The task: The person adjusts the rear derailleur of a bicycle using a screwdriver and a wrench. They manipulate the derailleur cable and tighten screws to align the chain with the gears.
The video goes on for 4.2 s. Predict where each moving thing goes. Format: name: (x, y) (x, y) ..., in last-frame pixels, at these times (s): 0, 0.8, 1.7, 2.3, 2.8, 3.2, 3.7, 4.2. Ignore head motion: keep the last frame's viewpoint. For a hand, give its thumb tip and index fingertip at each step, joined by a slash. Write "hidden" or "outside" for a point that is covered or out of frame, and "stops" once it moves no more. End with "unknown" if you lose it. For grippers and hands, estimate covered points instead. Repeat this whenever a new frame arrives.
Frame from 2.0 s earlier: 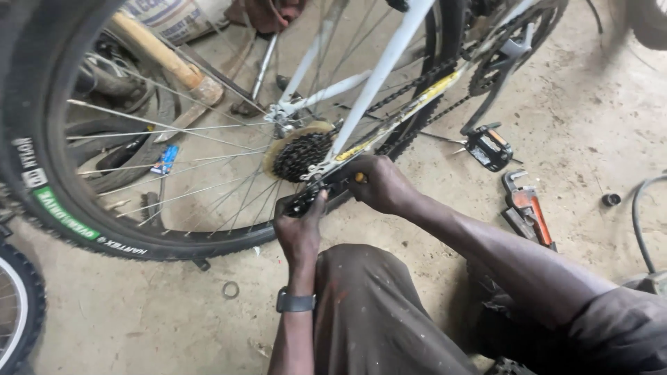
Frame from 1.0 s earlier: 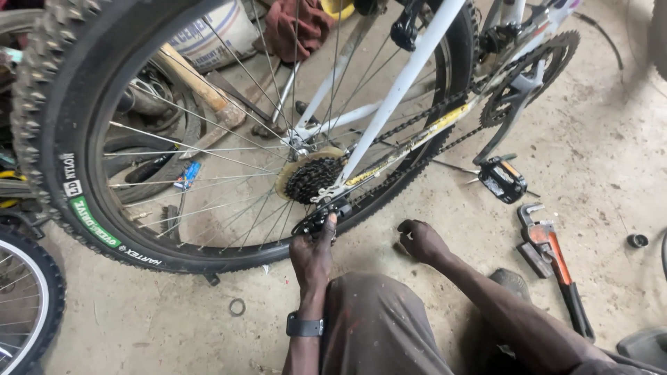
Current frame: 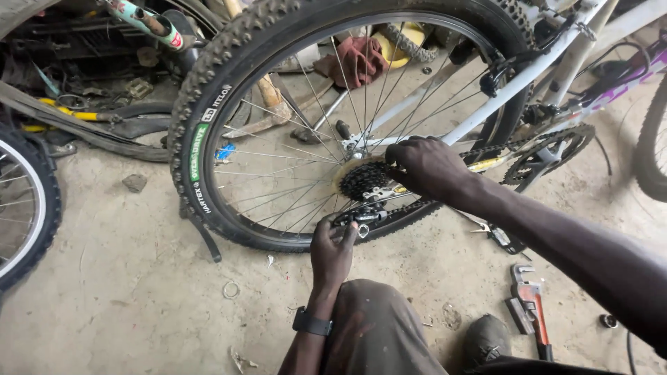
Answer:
bicycle chain: (474, 153) (489, 155) (475, 152) (463, 159) (458, 166) stops
left hand: (357, 223)/(343, 216) (343, 225)/(345, 220) (324, 231)/(322, 221) (333, 218)/(336, 215) (344, 227)/(346, 224) (348, 227)/(348, 225) (357, 228)/(360, 227) (347, 231)/(351, 228)
right hand: (395, 171)/(396, 165) (394, 168)/(395, 163) (376, 171)/(377, 166) (345, 183)/(349, 184) (404, 232)/(402, 228) (402, 230)/(400, 206) (393, 228)/(389, 212) (395, 225)/(393, 201)

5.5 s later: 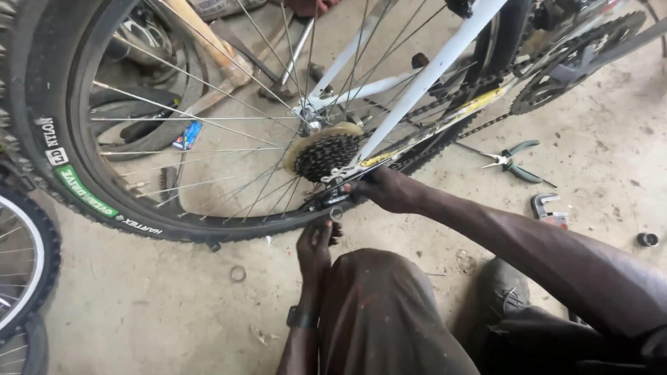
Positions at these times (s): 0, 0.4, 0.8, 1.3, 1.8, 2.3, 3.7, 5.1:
left hand: (329, 225)/(330, 224) (315, 224)/(313, 216) (311, 217)/(310, 211) (308, 216)/(312, 211) (311, 215)/(314, 212) (309, 216)/(309, 212) (302, 218)/(302, 210) (302, 216)/(306, 209)
right hand: (338, 191)/(345, 201) (340, 194)/(350, 203) (340, 194)/(352, 203) (343, 194)/(353, 197) (343, 193)/(354, 200) (341, 193)/(353, 200) (339, 194)/(350, 197) (341, 198)/(353, 191)

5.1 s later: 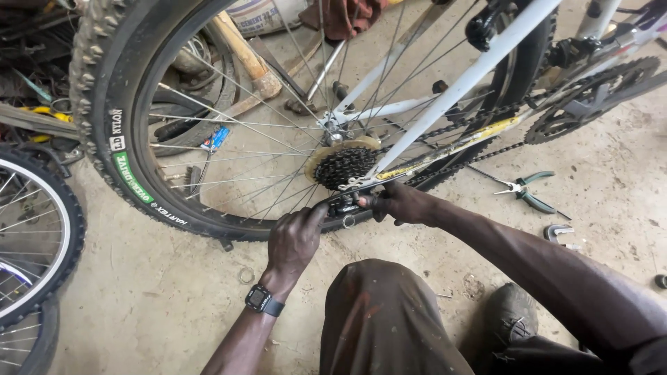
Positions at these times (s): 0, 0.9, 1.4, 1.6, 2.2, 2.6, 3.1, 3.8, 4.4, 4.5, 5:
left hand: (319, 214)/(324, 208) (341, 216)/(330, 204) (341, 208)/(332, 211) (342, 210)/(333, 207) (351, 213)/(339, 216) (354, 210)/(337, 216) (358, 212)/(340, 217) (325, 230)/(316, 217) (314, 230)/(309, 217) (310, 231)/(306, 216) (322, 258)/(313, 245)
right hand: (358, 201)/(369, 197) (354, 197)/(364, 193) (356, 190)/(364, 179) (354, 193)/(362, 180) (357, 193)/(361, 189) (356, 190)/(356, 180) (358, 190)/(359, 177) (365, 194)/(364, 180) (368, 193)/(360, 184) (367, 194)/(359, 184) (375, 180)/(354, 186)

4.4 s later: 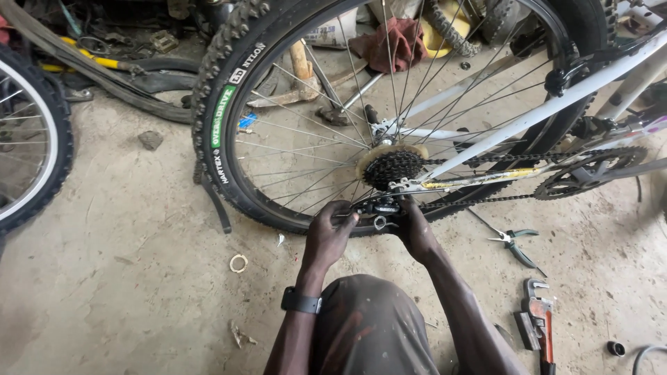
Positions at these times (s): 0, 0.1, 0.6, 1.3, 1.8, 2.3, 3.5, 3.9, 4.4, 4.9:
orange-handled screwdriver: (427, 307) (427, 307) (427, 307) (427, 307) (427, 307) (427, 307) (427, 307) (427, 307) (427, 307) (399, 289)
black rear derailleur: (378, 207) (381, 208) (389, 206) (391, 196) (393, 203) (384, 209) (392, 197) (406, 196) (396, 193) (393, 187)
left hand: (356, 216)/(349, 205) (353, 216)/(348, 204) (328, 255)/(322, 241) (332, 254)/(325, 240) (331, 255)/(323, 241) (349, 219)/(344, 205) (380, 186)/(381, 185) (382, 196)/(380, 189) (377, 194)/(376, 188) (377, 189)/(379, 180)
right hand: (403, 199)/(392, 191) (403, 200)/(392, 191) (413, 190)/(389, 191) (401, 179)/(383, 174) (403, 188)/(385, 182) (411, 191)/(385, 197) (403, 193)/(397, 183) (423, 214)/(413, 207) (513, 267)/(511, 269) (412, 293)/(403, 287)

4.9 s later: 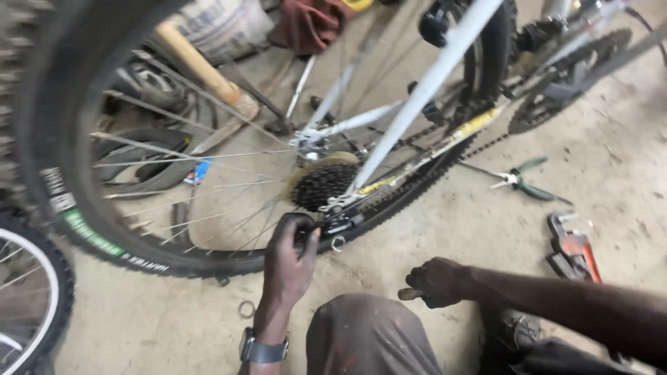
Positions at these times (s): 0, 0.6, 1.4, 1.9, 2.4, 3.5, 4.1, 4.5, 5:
orange-handled screwdriver: (412, 294) hidden hidden (189, 335) (176, 335) (275, 262) (270, 259) (263, 258) (261, 253)
black rear derailleur: (333, 225) (345, 235) (301, 231) (291, 222) (296, 219) (307, 230) (308, 229) (313, 233) (316, 235)
left hand: (317, 235)/(315, 226) (328, 250)/(320, 237) (282, 272)/(290, 232) (267, 275)/(282, 232) (278, 262)/(293, 235) (283, 242)/(291, 247) (286, 240)/(294, 242) (290, 238)/(297, 247) (294, 237)/(295, 247)
right hand: (428, 293)/(417, 287) (389, 318)/(377, 309) (247, 332)/(243, 325) (143, 337)/(149, 306) (142, 347)/(139, 302) (230, 295)/(231, 270) (226, 289)/(220, 272) (215, 289)/(209, 271) (202, 280)/(203, 266)

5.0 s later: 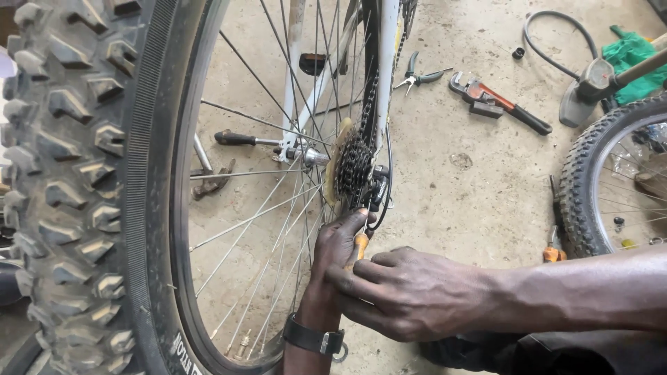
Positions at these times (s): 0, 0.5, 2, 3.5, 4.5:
orange-handled screwdriver: (360, 246) (355, 245) (348, 255) (354, 252) (349, 260)
black rear derailleur: (378, 190) (374, 190) (364, 192) stops
right hand: (362, 308)/(345, 298) (354, 310)/(337, 303) (354, 329)/(332, 322) (364, 320)/(332, 311) (362, 324)/(336, 321)

